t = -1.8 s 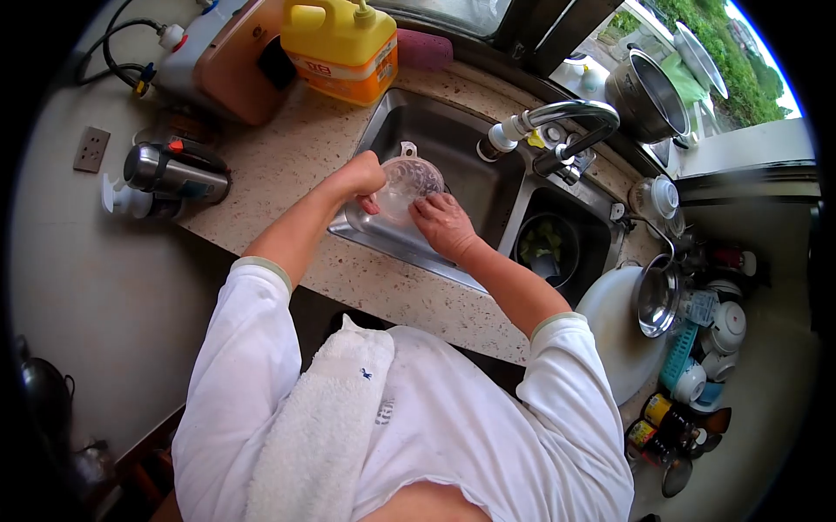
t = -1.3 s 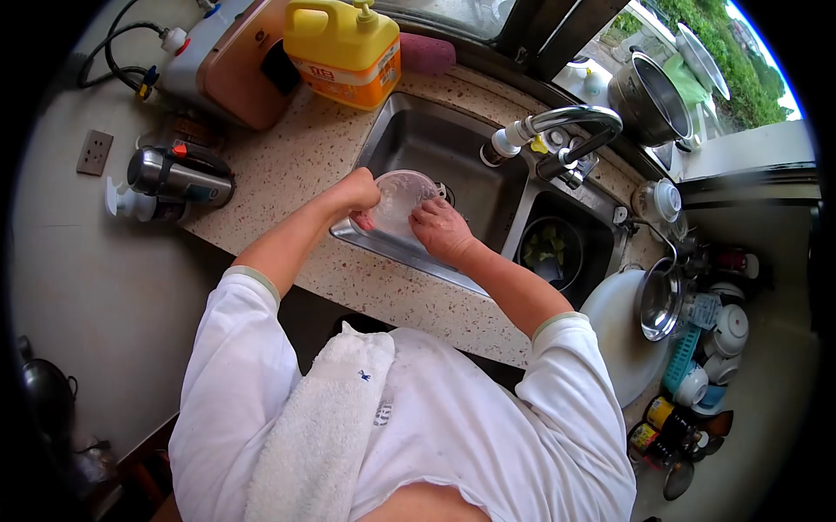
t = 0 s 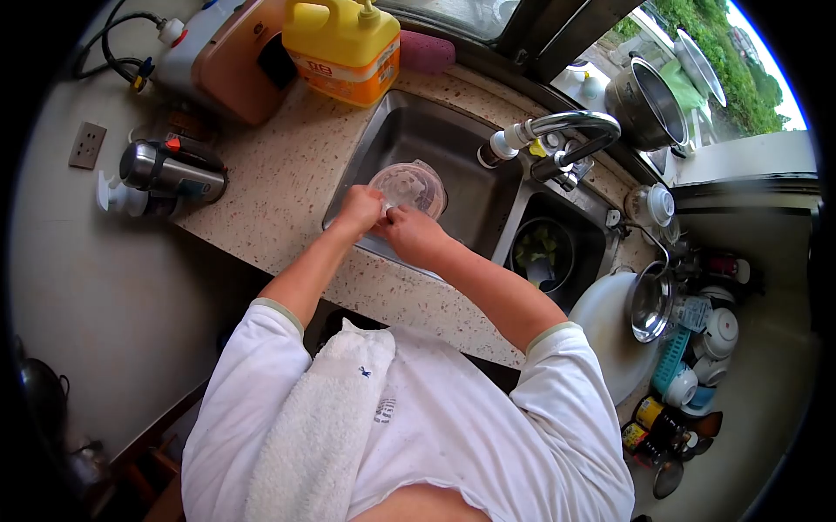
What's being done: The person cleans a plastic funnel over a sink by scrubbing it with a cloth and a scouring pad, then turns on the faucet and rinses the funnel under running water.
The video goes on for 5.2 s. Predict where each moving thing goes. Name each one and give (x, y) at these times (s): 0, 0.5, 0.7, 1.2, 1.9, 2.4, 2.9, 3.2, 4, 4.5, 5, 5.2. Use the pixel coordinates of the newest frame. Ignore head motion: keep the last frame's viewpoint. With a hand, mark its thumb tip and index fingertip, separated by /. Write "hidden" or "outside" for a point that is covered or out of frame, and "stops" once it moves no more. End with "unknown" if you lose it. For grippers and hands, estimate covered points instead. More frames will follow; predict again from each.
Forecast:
translucent plastic funnel: (409, 189) (399, 211) (396, 207) (423, 221) (406, 213) (401, 225) (400, 225) (405, 230) (401, 219) (403, 239) (405, 243) (412, 247)
gray steel scouring pad: hidden hidden (417, 197) hidden hidden (424, 192) hidden hidden hidden (413, 195) (413, 223) (418, 227)
left hand: (379, 198)/(387, 203) (374, 197)/(384, 200) (371, 201)/(373, 210) (393, 204)/(396, 214) (380, 209)/(384, 208) (373, 205)/(370, 202) (384, 197)/(379, 203) (380, 203)/(378, 208) (372, 203)/(368, 210) (382, 213)/(374, 213) (391, 220)/(391, 222) (387, 227)/(388, 228)
right hand: (390, 238)/(389, 233) (410, 242)/(402, 242) (432, 211)/(426, 199) (403, 191)/(401, 188) (422, 179)/(427, 182) (417, 193)/(414, 181) (404, 181)/(404, 177) (385, 189)/(387, 191) (426, 187)/(423, 182) (407, 198)/(409, 195) (408, 173)/(411, 182) (415, 174)/(418, 184)

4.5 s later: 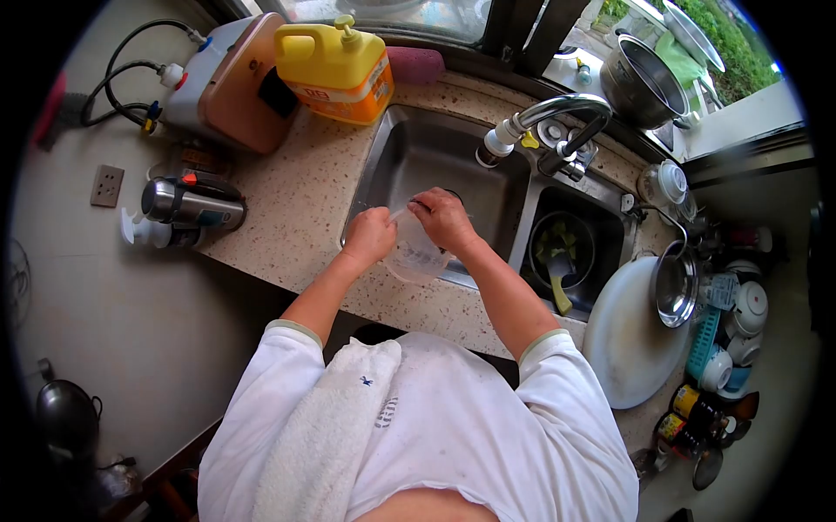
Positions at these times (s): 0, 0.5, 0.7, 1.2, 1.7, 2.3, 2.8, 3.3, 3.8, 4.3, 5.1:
translucent plastic funnel: (415, 247) (417, 250) (424, 254) (396, 238) (411, 239) (416, 248) (418, 258) (411, 232) (398, 219) (421, 243) (417, 235)
gray steel scouring pad: (419, 204) (423, 230) (429, 233) (448, 240) (443, 209) (424, 204) (424, 210) (431, 178) (465, 214) (415, 177) (421, 196)
left hand: (392, 224)/(385, 224) (400, 229)/(401, 231) (398, 237)/(400, 238) (365, 229)/(370, 219) (386, 238)/(383, 240) (397, 224)/(394, 227) (400, 230)/(400, 231) (385, 221)/(386, 225) (370, 205)/(373, 199) (396, 221)/(402, 215) (396, 206)/(389, 210)
right hand: (413, 206)/(416, 204) (411, 182)/(417, 191) (419, 183)/(424, 193) (453, 200)/(454, 215) (432, 216)/(448, 196) (426, 194)/(435, 192) (420, 198)/(431, 194) (424, 181)/(436, 183) (456, 202)/(465, 203) (410, 182)/(422, 187) (413, 186)/(428, 185)

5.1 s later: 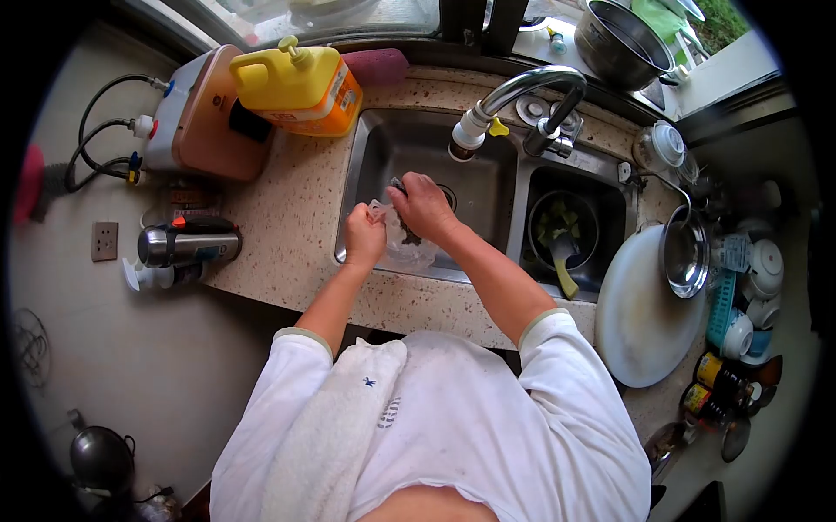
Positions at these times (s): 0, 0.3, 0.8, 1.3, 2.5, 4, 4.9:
translucent plastic funnel: (405, 240) (393, 230) (393, 222) (382, 216) (406, 229) (382, 234) (409, 221)
gray steel scouring pad: (400, 202) (415, 232) (413, 178) (398, 210) (386, 256) (372, 256) hidden
left hand: (380, 215)/(372, 220) (373, 202)/(365, 214) (366, 204)/(355, 215) (361, 203)/(352, 213) (374, 222)/(380, 225) (358, 227)/(370, 215) (379, 221)/(387, 220)
right hand: (390, 193)/(405, 189) (414, 185)/(424, 195) (410, 174)/(424, 172) (391, 215)/(405, 200) (374, 230)/(377, 230) (381, 282)/(364, 265) (381, 229)/(382, 227)

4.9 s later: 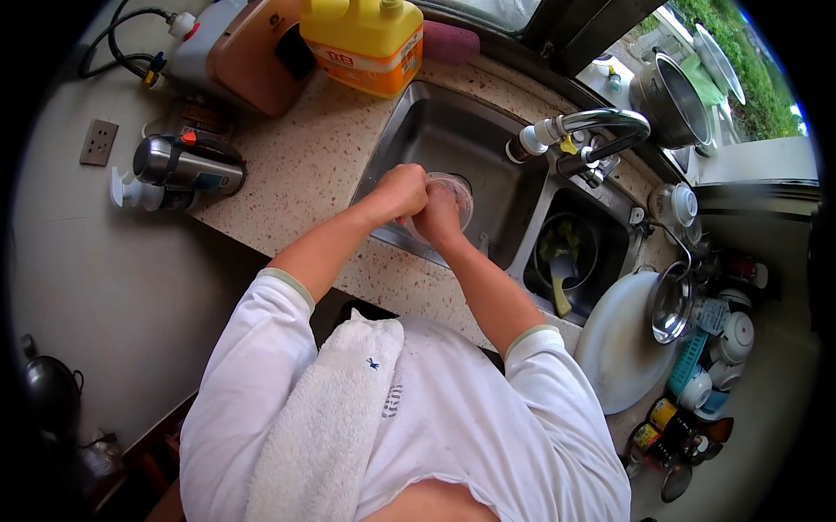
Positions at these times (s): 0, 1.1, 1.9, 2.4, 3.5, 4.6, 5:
translucent plastic funnel: (444, 204) (433, 224) (433, 239) (420, 222) (428, 220) (412, 256) (379, 226)
gray steel scouring pad: hidden hidden (419, 227) (410, 221) hidden (431, 195) (465, 166)
left hand: (414, 195)/(420, 196) (402, 175)/(427, 166) (398, 190)/(424, 181) (383, 176)/(407, 166) (410, 184)/(423, 168) (444, 205)/(443, 204) (443, 167)/(430, 176)
right hand: (410, 203)/(411, 201) (401, 218)/(396, 184) (389, 239)/(393, 205) (401, 229)/(408, 197) (404, 213)/(401, 186) (423, 215)/(422, 183) (443, 168)/(450, 164)

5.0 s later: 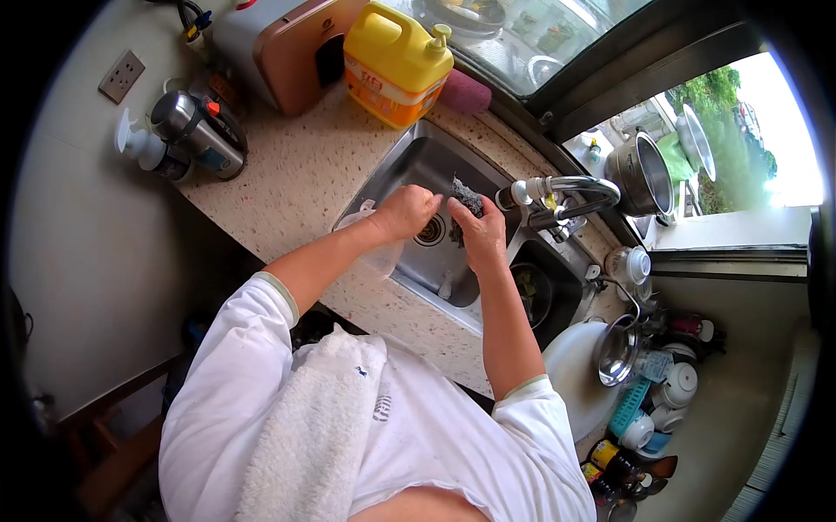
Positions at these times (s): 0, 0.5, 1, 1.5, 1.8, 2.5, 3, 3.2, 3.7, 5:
translucent plastic funnel: (370, 243) (419, 230) (383, 213) (414, 214) (417, 201) (407, 211) (403, 231) (400, 209) (407, 212) (444, 232)
gray steel scouring pad: (466, 204) (456, 241) (472, 194) (455, 177) (444, 197) (433, 208) (460, 194) (439, 204) (455, 221) hidden
left hand: (439, 201)/(424, 208) (396, 160)/(409, 177) (367, 179)/(376, 194) (409, 189)/(410, 202) (429, 237)/(418, 234) (421, 242)/(409, 235) (367, 197)/(392, 210) (369, 191)/(394, 202) (391, 195)/(400, 220) (417, 205)/(434, 220)
right hand: (449, 202)/(453, 200) (450, 231)/(448, 234) (459, 192)/(465, 196) (442, 177)/(457, 182) (446, 185)/(446, 202) (436, 190)/(433, 208) (460, 194)/(452, 189) (428, 205)/(439, 197) (464, 198)/(459, 205) (573, 235)/(573, 232)

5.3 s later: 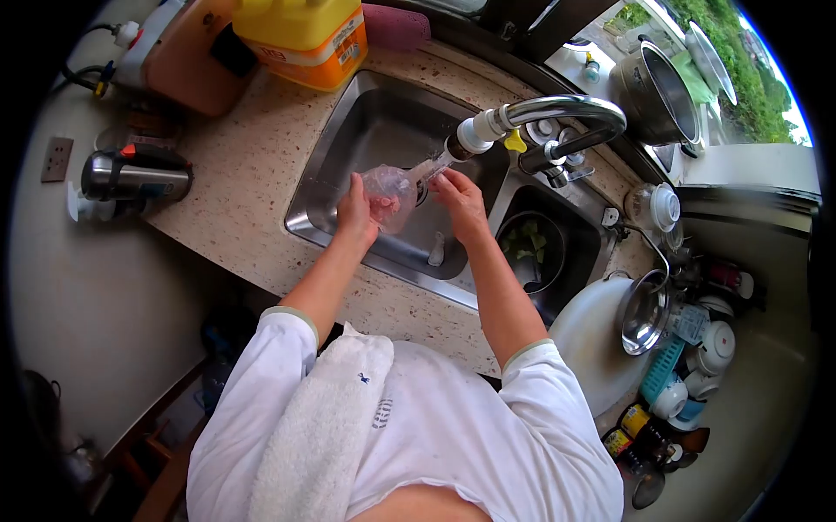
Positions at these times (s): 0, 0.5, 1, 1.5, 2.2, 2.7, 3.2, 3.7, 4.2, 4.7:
translucent plastic funnel: (391, 197) (380, 191) (374, 165) (424, 164) (437, 150) (429, 157) (430, 206) (395, 164) (402, 187) (409, 160)
left hand: (353, 172)/(378, 179) (344, 168)/(370, 183) (348, 155)/(371, 172) (436, 206)/(440, 196) (424, 170)/(430, 169) (397, 162)/(399, 171) (412, 177)/(414, 178) (407, 171)/(408, 169) (427, 198)/(430, 197) (417, 176)/(419, 174)
right hand: (440, 176)/(434, 170) (436, 143)/(416, 156) (446, 137)/(413, 141) (456, 166)/(433, 167) (435, 180)/(438, 182) (452, 145)/(462, 142) (419, 167)/(425, 165) (410, 164)/(415, 150) (410, 152)/(413, 159) (440, 152)/(439, 159)

